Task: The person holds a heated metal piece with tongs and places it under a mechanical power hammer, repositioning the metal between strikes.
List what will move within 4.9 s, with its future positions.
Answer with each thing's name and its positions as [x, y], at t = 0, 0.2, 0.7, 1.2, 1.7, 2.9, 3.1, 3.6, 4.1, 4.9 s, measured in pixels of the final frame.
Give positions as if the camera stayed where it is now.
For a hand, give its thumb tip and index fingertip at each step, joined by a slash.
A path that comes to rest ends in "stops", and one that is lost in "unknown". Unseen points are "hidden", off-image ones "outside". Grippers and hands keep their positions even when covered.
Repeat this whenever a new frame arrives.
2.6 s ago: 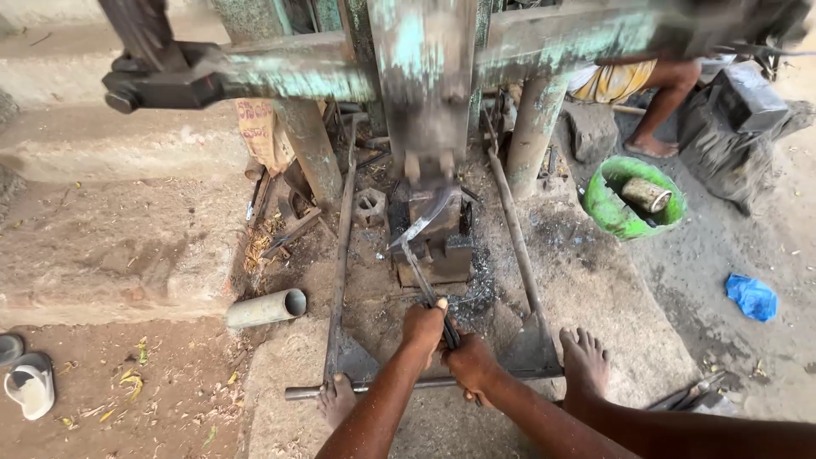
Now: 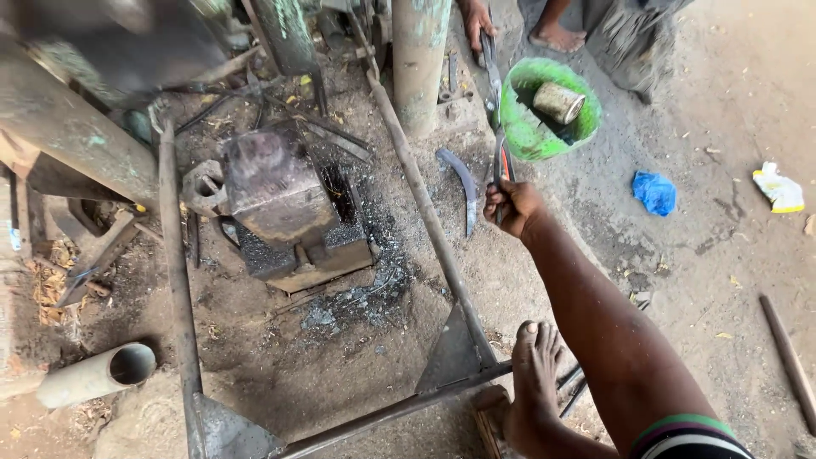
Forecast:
long metal tongs: [498, 159] [499, 197] [415, 246] [375, 222] [363, 240] [369, 239] [369, 241] [363, 286] [360, 275] [353, 252]
red-hot curved sickle blade: [507, 166] [505, 199] [383, 155] [257, 93] [232, 112] [241, 106] [246, 116] [242, 164] [260, 173] [230, 141]
right hand: [503, 179]/[493, 183] [501, 212]/[491, 219] [456, 286]/[463, 287] [408, 270]/[418, 287] [407, 292]/[411, 288] [412, 288]/[413, 283] [405, 286]/[419, 284] [384, 336]/[348, 332] [357, 334]/[363, 317] [361, 313]/[364, 286]

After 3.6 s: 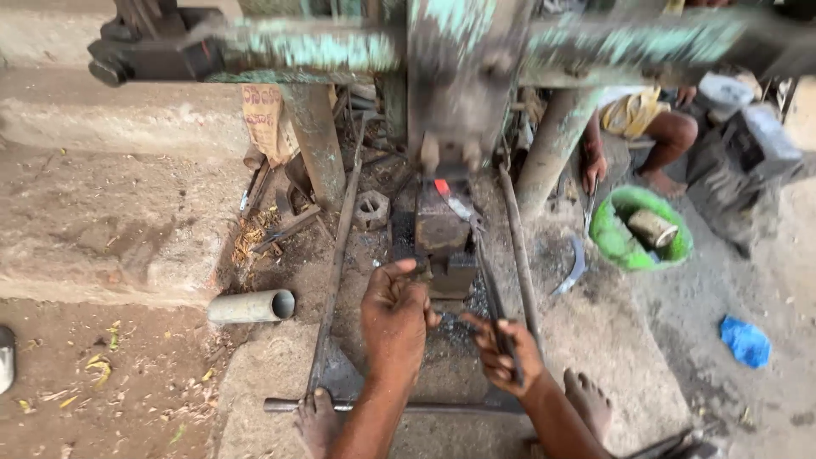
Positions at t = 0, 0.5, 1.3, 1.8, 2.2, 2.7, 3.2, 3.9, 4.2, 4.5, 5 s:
long metal tongs: [491, 287] [486, 283] [487, 265] [475, 264] [475, 265] [469, 259] [466, 265] [472, 263] [483, 268] [498, 277] [516, 287]
red-hot curved sickle blade: [445, 191] [447, 200] [439, 178] [453, 193] [456, 197] [423, 172] [425, 174] [436, 174] [441, 178] [449, 190] [451, 191]
left hand: [423, 285]/[415, 265] [418, 287]/[412, 265] [423, 279]/[414, 259] [436, 287]/[434, 275] [450, 299]/[451, 300] [472, 291]/[471, 301] [476, 300]/[477, 311] [479, 301]/[482, 309] [493, 308]/[499, 318] [513, 315]/[517, 328] [539, 328]/[538, 340]
right hand: [498, 323]/[470, 317] [475, 321]/[477, 315] [482, 306]/[484, 293] [473, 318]/[472, 303] [474, 316]/[469, 307] [467, 309]/[462, 300] [466, 318]/[462, 309] [465, 312]/[463, 308] [479, 323]/[477, 319] [499, 330]/[496, 326] [518, 344]/[518, 348]

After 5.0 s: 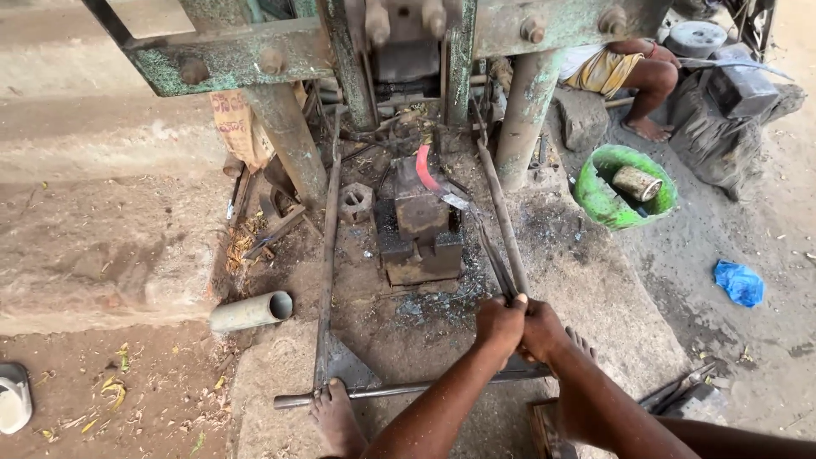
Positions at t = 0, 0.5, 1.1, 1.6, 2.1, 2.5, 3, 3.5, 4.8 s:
long metal tongs: [498, 263] [506, 270] [506, 276] [491, 264] [481, 250] [473, 244] [463, 242] [464, 240] [484, 251]
red-hot curved sickle blade: [425, 176] [428, 188] [418, 190] [412, 184] [415, 178] [409, 172] [400, 164] [416, 181] [402, 177]
left hand: [523, 299]/[524, 311] [536, 304]/[536, 316] [539, 312]/[537, 327] [522, 297]/[518, 310] [505, 286]/[512, 298] [494, 279]/[503, 291] [483, 272]/[488, 281] [484, 273]/[490, 286] [515, 282]/[519, 293]
right hand: [506, 317]/[507, 321] [523, 327]/[520, 327] [529, 335]/[526, 338] [513, 320]/[506, 313] [492, 307]/[491, 306] [481, 299]/[481, 296] [467, 291]/[468, 287] [471, 292]/[471, 293] [503, 300]/[504, 308]

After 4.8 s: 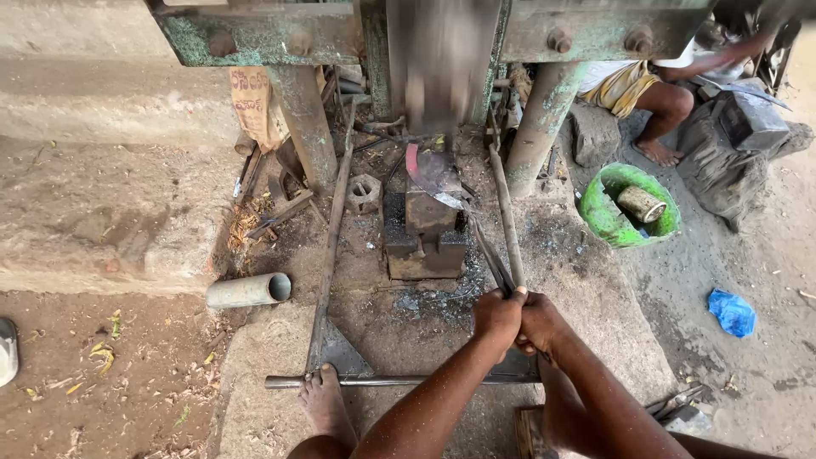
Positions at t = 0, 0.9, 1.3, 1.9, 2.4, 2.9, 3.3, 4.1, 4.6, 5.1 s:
long metal tongs: [492, 258] [512, 270] [527, 287] [507, 270] [497, 260] [480, 248] [472, 243] [486, 254] [498, 265] [505, 275]
red-hot curved sickle blade: [417, 176] [421, 188] [439, 196] [431, 186] [429, 178] [428, 177] [424, 176] [420, 177] [424, 182] [429, 198]
left hand: [520, 292]/[523, 303] [548, 300]/[547, 315] [564, 325]/[563, 343] [535, 303]/[536, 320] [524, 291]/[526, 307] [502, 284]/[505, 299] [492, 276]/[491, 294] [509, 288]/[512, 306] [524, 296]/[525, 313] [536, 305]/[534, 323]
right hand: [506, 309]/[506, 317] [536, 328]/[532, 334] [552, 351]/[546, 358] [521, 326]/[516, 337] [508, 315]/[504, 323] [489, 303]/[483, 307] [476, 295]/[472, 294] [492, 308]/[492, 320] [506, 314]/[506, 328] [521, 326]/[519, 337]

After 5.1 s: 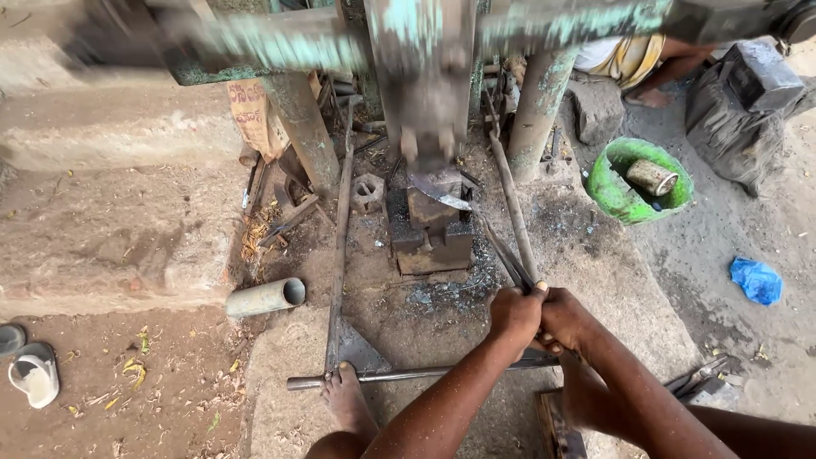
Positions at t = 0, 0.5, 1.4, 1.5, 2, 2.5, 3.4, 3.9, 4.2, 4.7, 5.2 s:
long metal tongs: [509, 259] [517, 268] [499, 258] [495, 255] [476, 241] [466, 236] [480, 237] [494, 251] [499, 258] [516, 268] [528, 272]
red-hot curved sickle blade: [427, 189] [433, 187] [450, 181] [451, 178] [435, 162] [434, 159] [445, 170] [438, 168] [439, 174] [448, 177] [457, 193]
left hand: [541, 286]/[540, 305] [550, 308]/[551, 325] [515, 292]/[514, 309] [510, 291]/[507, 306] [481, 283]/[479, 296] [475, 274]/[478, 280] [499, 276]/[500, 286] [514, 286]/[518, 298] [524, 294]/[526, 308] [542, 305]/[542, 316] [561, 315]/[563, 327]
right hand: [528, 309]/[528, 320] [536, 333]/[530, 345] [492, 308]/[487, 317] [488, 304]/[482, 313] [470, 296]/[465, 298] [461, 288]/[458, 285] [482, 290]/[482, 299] [497, 304]/[497, 308] [506, 312]/[508, 317] [526, 322]/[521, 327] [544, 334]/[538, 340]

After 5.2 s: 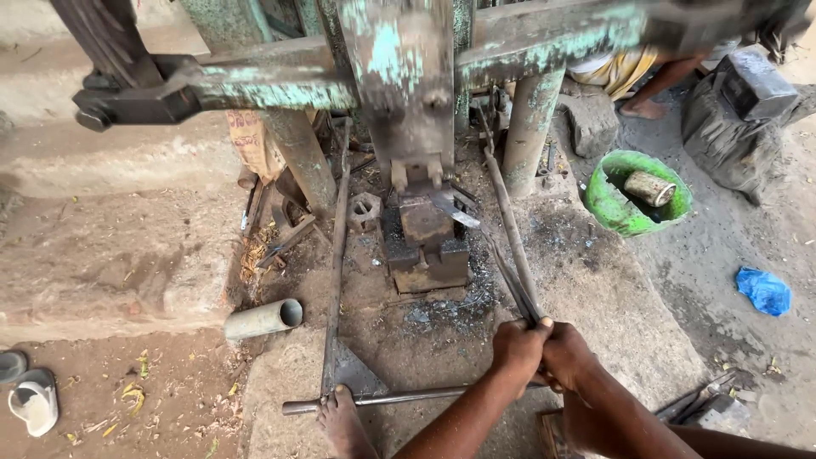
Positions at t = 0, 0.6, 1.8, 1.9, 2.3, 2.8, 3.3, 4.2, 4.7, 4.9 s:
long metal tongs: [514, 280] [523, 288] [483, 261] [479, 259] [466, 251] [462, 246] [474, 254] [495, 257] [498, 258] [501, 265]
red-hot curved sickle blade: [442, 204] [437, 201] [415, 188] [421, 194] [411, 189] [399, 175] [402, 187] [405, 192] [403, 194] [406, 201]
left hand: [545, 322]/[549, 334] [564, 328]/[563, 345] [514, 299]/[514, 316] [510, 297]/[509, 312] [492, 284]/[489, 299] [489, 276]/[487, 294] [508, 280]/[505, 298] [537, 281]/[538, 300] [548, 285]/[541, 301] [551, 289]/[500, 281]
right hand: [532, 342]/[526, 348] [549, 352]/[549, 360] [499, 318]/[501, 332] [493, 314]/[497, 330] [477, 299]/[479, 314] [473, 295]/[476, 305] [494, 306]/[499, 315] [522, 311]/[527, 319] [534, 316]/[537, 322] [537, 316]/[541, 323]

